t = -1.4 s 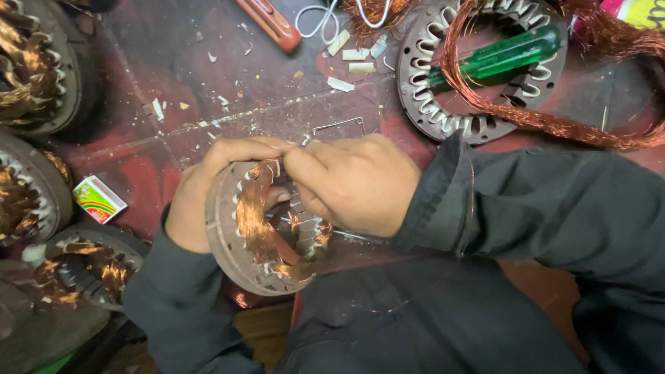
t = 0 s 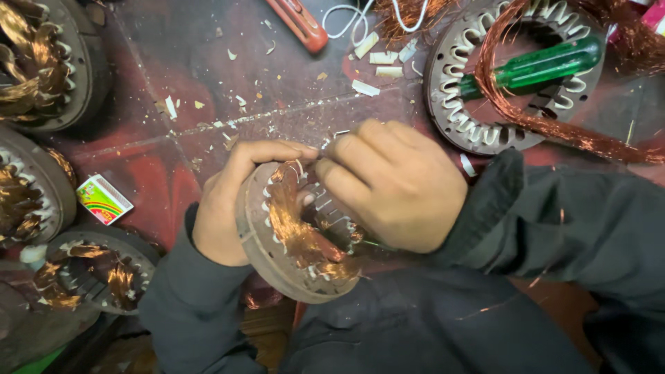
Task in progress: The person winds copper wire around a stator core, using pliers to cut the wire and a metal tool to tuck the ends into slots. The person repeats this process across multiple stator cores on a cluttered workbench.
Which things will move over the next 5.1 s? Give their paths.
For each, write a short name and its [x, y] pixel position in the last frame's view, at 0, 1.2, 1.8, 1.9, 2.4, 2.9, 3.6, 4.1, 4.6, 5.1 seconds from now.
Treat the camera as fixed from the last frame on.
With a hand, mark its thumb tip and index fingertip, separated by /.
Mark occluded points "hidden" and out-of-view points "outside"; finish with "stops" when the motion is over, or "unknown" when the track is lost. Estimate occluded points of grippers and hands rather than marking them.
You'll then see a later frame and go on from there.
stator core with copper windings: [297, 231] [300, 245] [301, 218] [302, 220] [294, 210] [287, 215] [303, 225] [299, 235] [290, 234] [283, 236]
left hand: [311, 192]/[292, 152] [306, 221]/[297, 173] [286, 206]/[251, 155] [281, 196]/[258, 153] [285, 191]/[271, 150] [289, 199]/[252, 147] [306, 205]/[222, 168] [296, 213]/[257, 158] [284, 199]/[257, 177] [286, 202]/[246, 175]
right hand: [339, 198]/[321, 159] [343, 214]/[319, 202] [351, 202]/[339, 183] [340, 201]/[331, 176] [350, 216]/[339, 193] [344, 217]/[334, 195] [369, 220]/[356, 213] [353, 228]/[333, 213] [328, 202]/[354, 192] [337, 215]/[310, 183]

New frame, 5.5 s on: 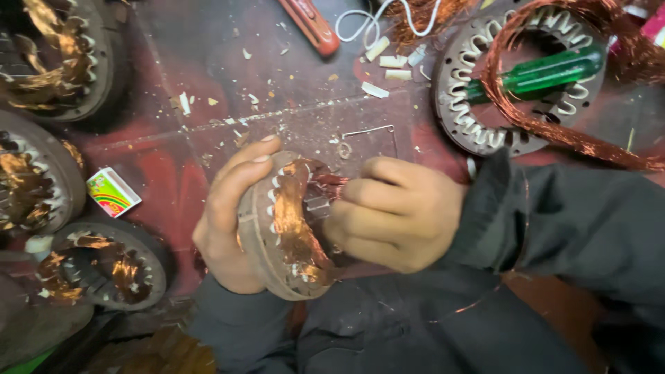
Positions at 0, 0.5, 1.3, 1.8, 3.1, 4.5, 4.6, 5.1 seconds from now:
stator core with copper windings: [288, 224] [293, 224] [289, 223] [299, 227] [298, 229] [308, 189] [301, 187] [301, 190]
reddish copper wire coil: hidden hidden hidden hidden hidden [188, 201] [186, 188] [202, 194]
left hand: [288, 188]/[260, 163] [296, 185]/[260, 162] [292, 183]/[259, 161] [296, 192]/[266, 165] [295, 193]/[271, 165] [348, 263]/[294, 199] [344, 258]/[297, 201] [347, 255]/[294, 202]
right hand: [342, 236]/[328, 220] [345, 210]/[326, 184] [342, 210]/[324, 183] [342, 204]/[325, 175] [341, 228]/[348, 200] [355, 171]/[375, 164] [341, 185]/[373, 166] [363, 218]/[346, 186]

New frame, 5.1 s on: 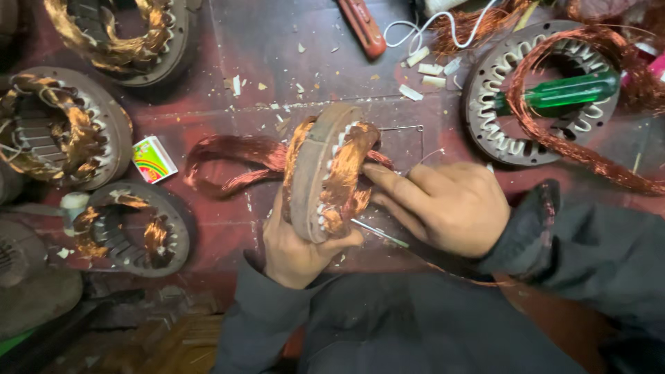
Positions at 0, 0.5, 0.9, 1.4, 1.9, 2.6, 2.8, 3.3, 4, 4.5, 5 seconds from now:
stator core with copper windings: [328, 172] [329, 173] [325, 173] [352, 178] [348, 177] [323, 166] [323, 165] [320, 155] [316, 161] [321, 164] [317, 159]
reddish copper wire coil: [239, 163] [239, 168] [240, 170] [253, 183] [253, 172] [239, 175] [239, 169] [229, 168] [229, 171] [233, 172] [224, 160]
left hand: [364, 238]/[321, 183] [370, 233]/[325, 178] [370, 231]/[323, 179] [379, 232]/[329, 173] [377, 229]/[338, 173] [361, 227]/[317, 169] [361, 232]/[317, 167] [348, 226]/[312, 172] [347, 232]/[317, 174] [353, 234]/[311, 169] [337, 236]/[294, 168]
right hand: [385, 202]/[373, 170] [389, 198]/[371, 174] [369, 194]/[371, 171] [396, 187]/[382, 163] [385, 195]/[372, 169] [403, 193]/[356, 165] [407, 174]/[363, 147] [406, 221]/[365, 217] [457, 164]/[465, 125] [422, 156]/[412, 133] [424, 136]/[417, 113]

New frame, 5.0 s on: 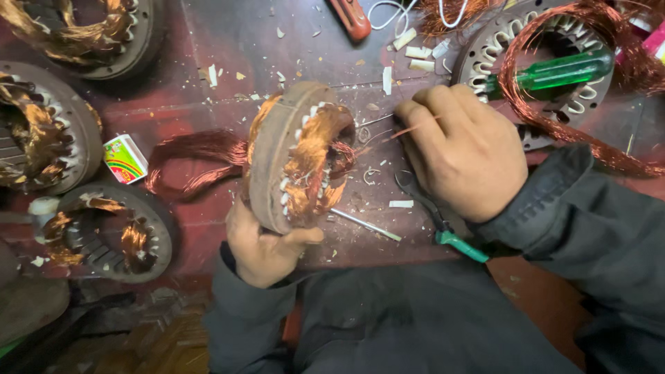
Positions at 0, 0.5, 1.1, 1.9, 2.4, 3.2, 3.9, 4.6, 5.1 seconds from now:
stator core with copper windings: [299, 158] [297, 159] [303, 165] [298, 166] [321, 172] [293, 159] [305, 159] [301, 163] [300, 161]
reddish copper wire coil: [199, 163] [197, 165] [201, 169] [189, 173] [199, 177] [190, 166] [195, 168] [189, 168] [189, 165]
left hand: [323, 238]/[276, 168] [321, 242]/[276, 168] [337, 239]/[282, 170] [332, 240]/[279, 171] [342, 244]/[286, 190] [331, 233]/[271, 162] [343, 231]/[285, 170] [337, 235]/[284, 170] [337, 235]/[284, 163]
right hand: [410, 130]/[401, 106] [383, 158]/[411, 148] [412, 149]/[398, 124] [420, 171]/[395, 136] [410, 157]/[408, 132] [383, 199]/[364, 177] [373, 190]/[350, 165] [365, 191]/[346, 168] [360, 193]/[340, 165]

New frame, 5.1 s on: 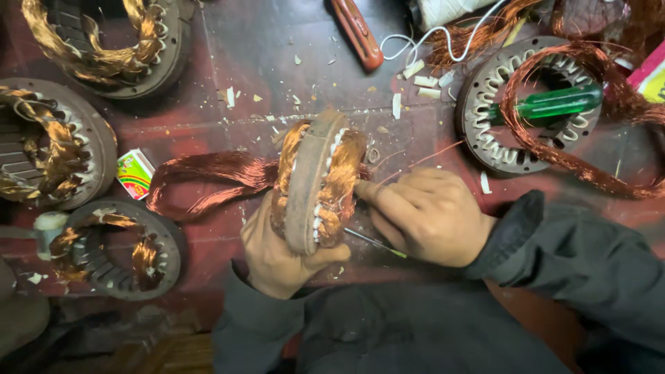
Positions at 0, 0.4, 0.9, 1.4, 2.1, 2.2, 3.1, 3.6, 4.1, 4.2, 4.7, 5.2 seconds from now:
stator core with copper windings: [318, 181] [315, 178] [307, 179] [307, 172] [301, 169] [300, 172] [323, 153] [323, 154] [317, 156] [316, 154] [309, 159] [300, 163]
reddish copper wire coil: [211, 182] [209, 181] [203, 184] [201, 178] [196, 182] [194, 173] [168, 133] [169, 134] [161, 142] [172, 137] [160, 143] [157, 140]
left hand: [353, 253]/[301, 182] [346, 254]/[292, 177] [337, 255]/[287, 178] [339, 247]/[288, 177] [325, 248]/[260, 175] [289, 262]/[226, 186] [307, 166]/[313, 97] [303, 170]/[303, 109] [297, 173]/[297, 113] [293, 174]/[294, 109] [269, 181]/[294, 103] [223, 188]/[298, 106]
right hand: [374, 212]/[357, 186] [351, 221]/[349, 192] [380, 220]/[359, 199] [378, 211]/[355, 179] [366, 196]/[340, 181] [363, 199]/[338, 186] [344, 199]/[343, 181] [343, 189]/[346, 172] [347, 196]/[340, 180] [352, 200]/[341, 181] [362, 195]/[354, 181] [404, 178]/[396, 160]

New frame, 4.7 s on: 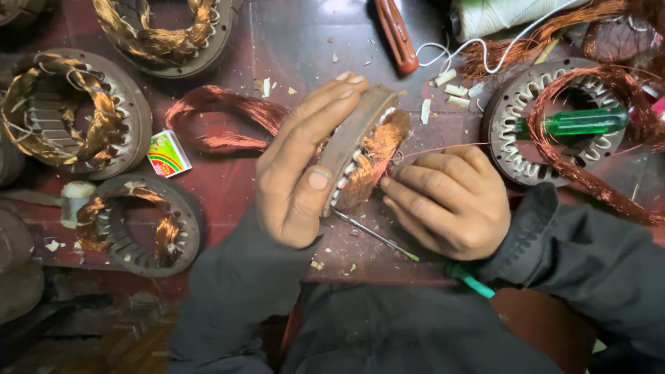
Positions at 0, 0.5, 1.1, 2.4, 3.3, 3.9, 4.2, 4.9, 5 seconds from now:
stator core with copper windings: [359, 149] [351, 151] [363, 146] [365, 155] [377, 159] [383, 151] [383, 155] [373, 154] [375, 157]
reddish copper wire coil: [224, 117] [224, 114] [236, 106] [237, 114] [224, 106] [246, 86] [245, 82] [250, 85] [248, 87]
left hand: [322, 164]/[349, 95] [285, 163]/[350, 99] [357, 185]/[354, 101] [370, 192]/[365, 121] [389, 212]/[367, 123] [390, 221]/[358, 114] [386, 219]/[351, 112] [360, 206]/[337, 120] [366, 213]/[339, 122]
right hand: [390, 194]/[386, 178] [435, 181]/[431, 162] [443, 155]/[441, 138] [394, 222]/[376, 195] [439, 255]/[463, 241] [431, 184]/[430, 157] [432, 244]/[458, 224] [461, 254]/[476, 251] [459, 255]/[474, 249]

